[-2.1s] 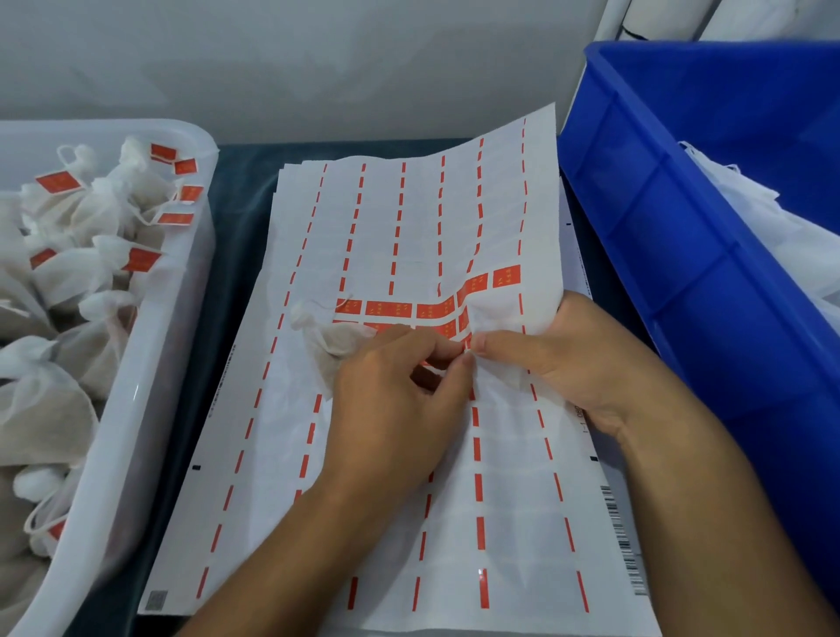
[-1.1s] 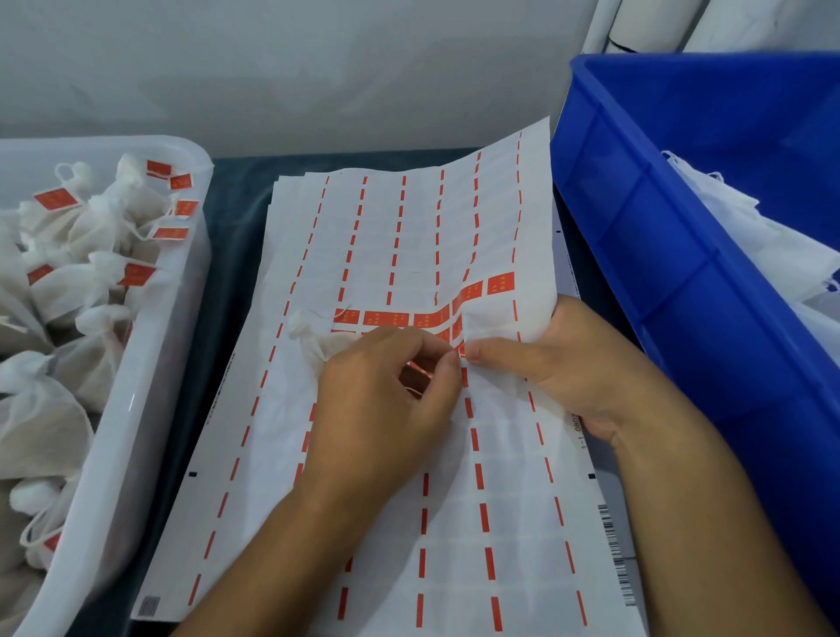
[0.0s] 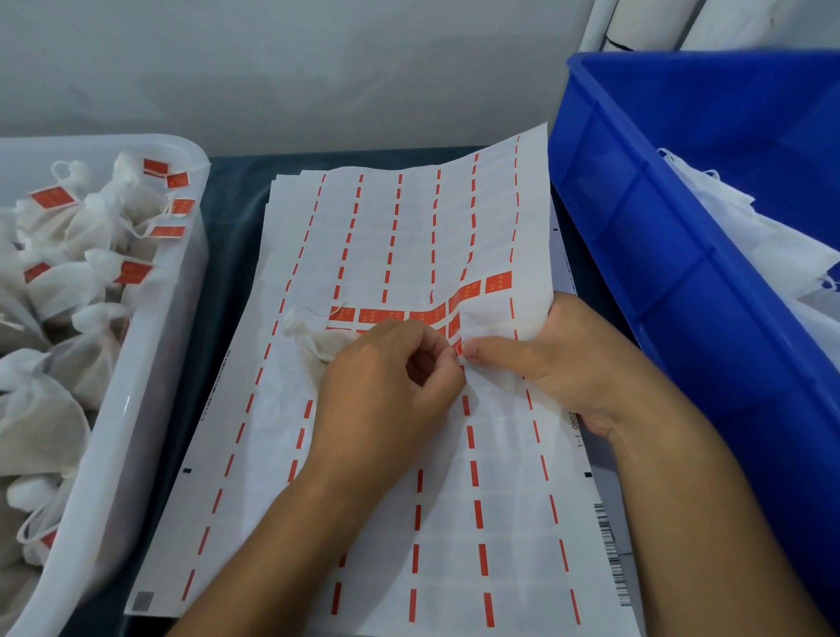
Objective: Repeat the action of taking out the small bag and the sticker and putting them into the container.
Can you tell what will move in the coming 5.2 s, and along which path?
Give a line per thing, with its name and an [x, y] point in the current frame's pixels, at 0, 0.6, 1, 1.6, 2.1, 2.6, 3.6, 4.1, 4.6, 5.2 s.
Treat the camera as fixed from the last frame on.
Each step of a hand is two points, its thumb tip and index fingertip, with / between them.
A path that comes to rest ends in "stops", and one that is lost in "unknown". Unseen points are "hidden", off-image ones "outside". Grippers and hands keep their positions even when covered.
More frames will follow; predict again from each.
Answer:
white sheet of red stickers: [404, 373] [408, 362] [426, 354] stops
small white drawstring bag: [323, 349] [323, 349] hidden hidden hidden [312, 324] [401, 390] [397, 386] [397, 390] [371, 356]
red label sticker: [453, 352] [434, 336] [421, 319] [411, 309] [407, 294] [431, 280] [415, 309] [402, 308] [402, 313] [424, 300]
left hand: [455, 345]/[452, 359] [424, 327]/[422, 342] [411, 318]/[413, 330] [415, 320]/[408, 326] [360, 296]/[342, 284] [356, 314]/[346, 302] [418, 336]/[420, 297] [401, 316]/[394, 270] [410, 322]/[394, 268] [424, 324]/[403, 289]
right hand: [464, 337]/[471, 303] [489, 336]/[494, 297] [510, 327]/[541, 287] [414, 288]/[405, 303] [422, 288]/[431, 279] [448, 276]/[464, 265] [432, 305]/[439, 285] [420, 307]/[433, 286] [417, 302]/[414, 299] [435, 284]/[427, 294]

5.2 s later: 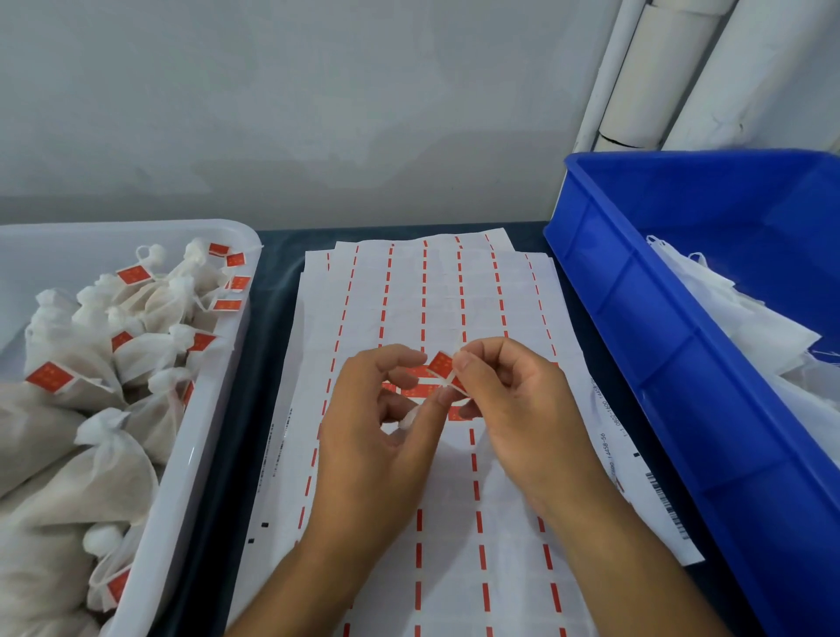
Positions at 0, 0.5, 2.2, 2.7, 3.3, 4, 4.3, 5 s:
small white drawstring bag: [408, 424] [391, 419] outside outside hidden hidden hidden hidden
red label sticker: [448, 370] [434, 363] outside outside hidden hidden hidden hidden
left hand: [448, 393]/[431, 362] [427, 384]/[428, 365] unknown
right hand: [457, 356]/[449, 364] [447, 358]/[442, 356] outside outside [510, 107]/[496, 89] [700, 264]/[729, 268] [740, 253]/[741, 257] outside/[597, 35]

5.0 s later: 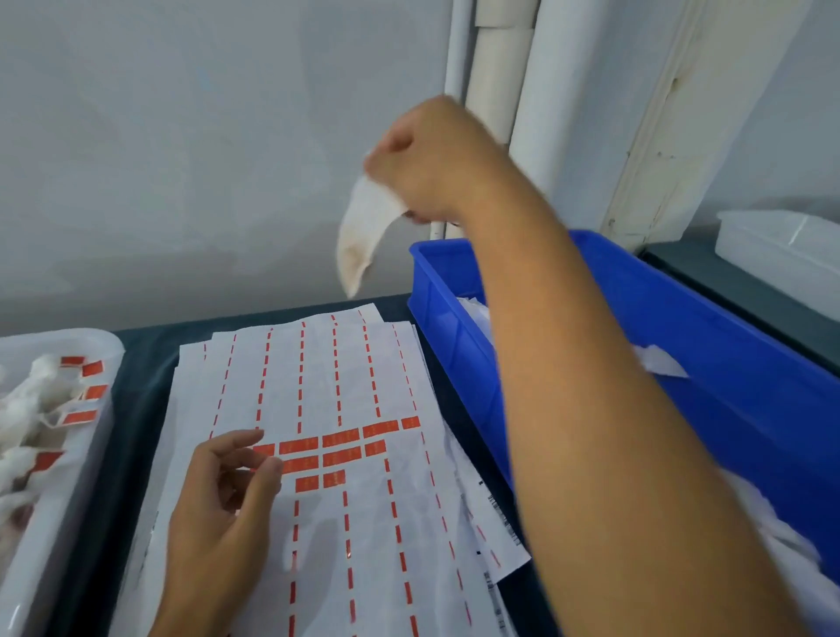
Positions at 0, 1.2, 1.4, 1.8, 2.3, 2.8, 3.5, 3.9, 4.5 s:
small white drawstring bag: [364, 234] [285, 495] [283, 490] [294, 479] [242, 453] [258, 448] [300, 510] [285, 501] [290, 496]
left hand: [278, 447]/[266, 434] [321, 492]/[318, 482] [327, 489]/[311, 484] [271, 447]/[331, 481] [241, 445]/[286, 456] [249, 461]/[283, 488] [284, 483]/[322, 511] [262, 463]/[282, 515] [247, 438]/[300, 478]
right hand: [368, 168]/[373, 193] [343, 368]/[329, 377] [334, 381]/[317, 386] [316, 406]/[299, 417] [269, 478]/[267, 493] [311, 425]/[304, 442] [278, 464]/[269, 453] [285, 479]/[276, 466] [275, 511]/[257, 476]

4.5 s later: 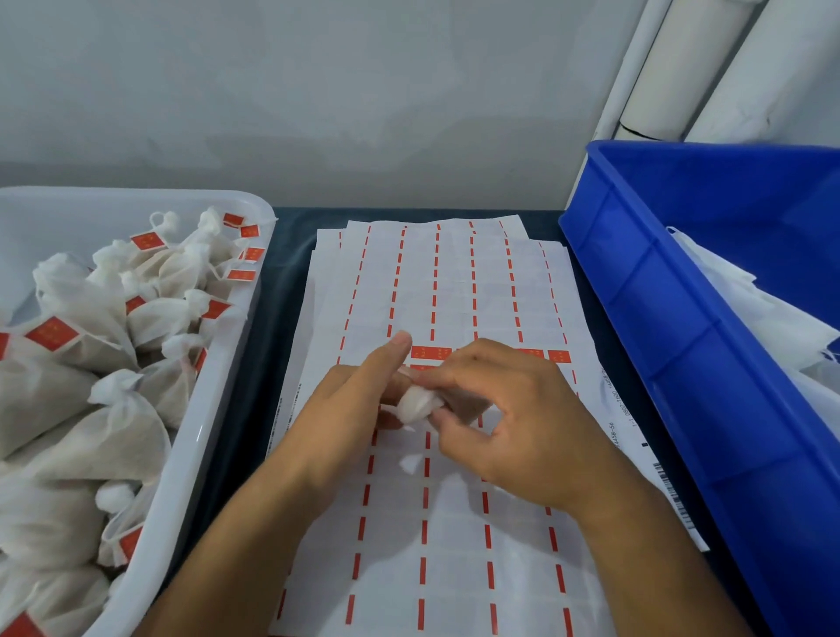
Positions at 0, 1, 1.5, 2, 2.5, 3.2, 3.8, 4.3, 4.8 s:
small white drawstring bag: [440, 403] [457, 392] [463, 391] [465, 405] [471, 406] [494, 431] [488, 389] [503, 374] [519, 369]
left hand: [404, 330]/[447, 387] [452, 368]/[461, 361] [436, 356]/[449, 366] [445, 367]/[419, 350] [444, 382]/[442, 350] [459, 398]/[449, 407] [383, 353]/[380, 362] [369, 349]/[344, 321] [382, 383]/[341, 325]
right hand: [425, 415]/[406, 374] [458, 340]/[442, 343] [466, 342]/[440, 364] [455, 349]/[424, 358] [458, 350]/[434, 361] [452, 375]/[448, 403] [429, 405]/[466, 384] [496, 330]/[517, 341] [503, 347]/[515, 340]

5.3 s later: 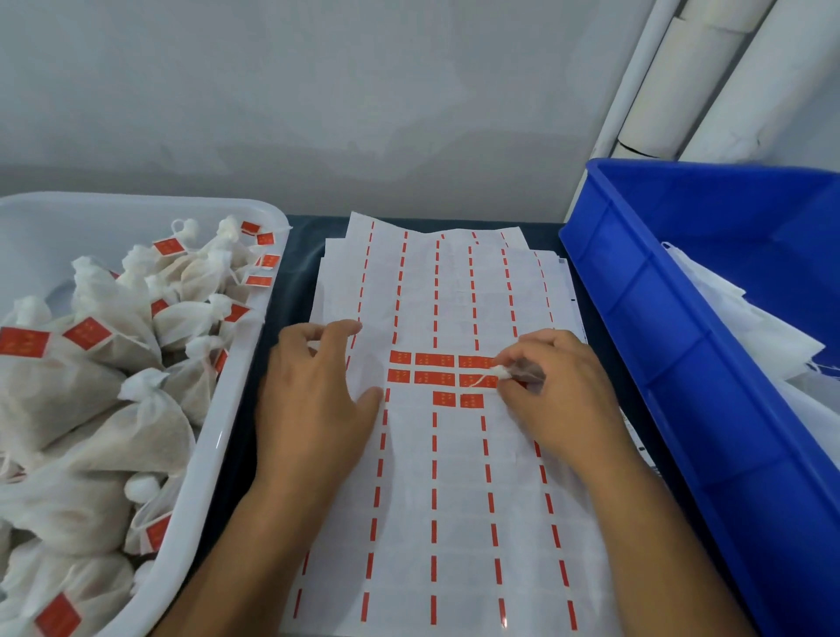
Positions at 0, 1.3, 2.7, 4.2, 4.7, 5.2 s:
white sheet of red stickers: [458, 407] [471, 404] [463, 414] [470, 424] [464, 422] [457, 410]
red label sticker: [458, 399] [458, 399] [458, 399] [459, 398] [473, 395] [527, 328]
left hand: [391, 388]/[352, 318] [427, 379]/[401, 351] [441, 392]/[421, 377] [454, 394]/[422, 360] [447, 390]/[392, 353] [437, 384]/[404, 295]
right hand: [493, 376]/[499, 358] [459, 379]/[482, 338] [462, 390]/[474, 373] [461, 385]/[461, 398] [482, 370]/[485, 390] [538, 326]/[526, 335]

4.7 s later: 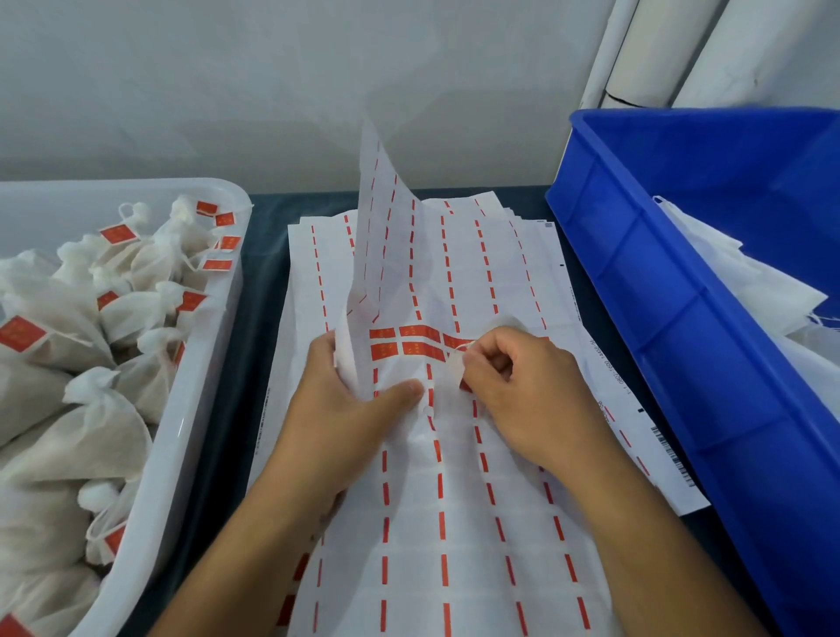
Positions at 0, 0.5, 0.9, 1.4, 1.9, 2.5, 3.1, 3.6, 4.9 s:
small white drawstring bag: [505, 328] [505, 328] [505, 328] [505, 328] [505, 334] [474, 379] [430, 441] [416, 441] [416, 441]
red label sticker: [458, 372] [511, 297] [469, 339] [523, 290] [540, 287] [503, 302] [430, 363] [464, 320] [461, 322]
left hand: [428, 369]/[369, 333] [415, 363]/[371, 270] [450, 313]/[453, 310] [456, 318]/[439, 282] [477, 332]/[462, 309] [427, 312]/[449, 285] [428, 398]/[448, 321] [365, 328]/[377, 287] [411, 389]/[417, 352]
right hand: [465, 345]/[468, 366] [521, 294]/[508, 305] [482, 330]/[479, 338] [529, 292]/[537, 276] [545, 290]/[552, 279] [514, 294]/[509, 289] [440, 359]/[475, 354] [477, 314]/[488, 304] [475, 317]/[478, 304]

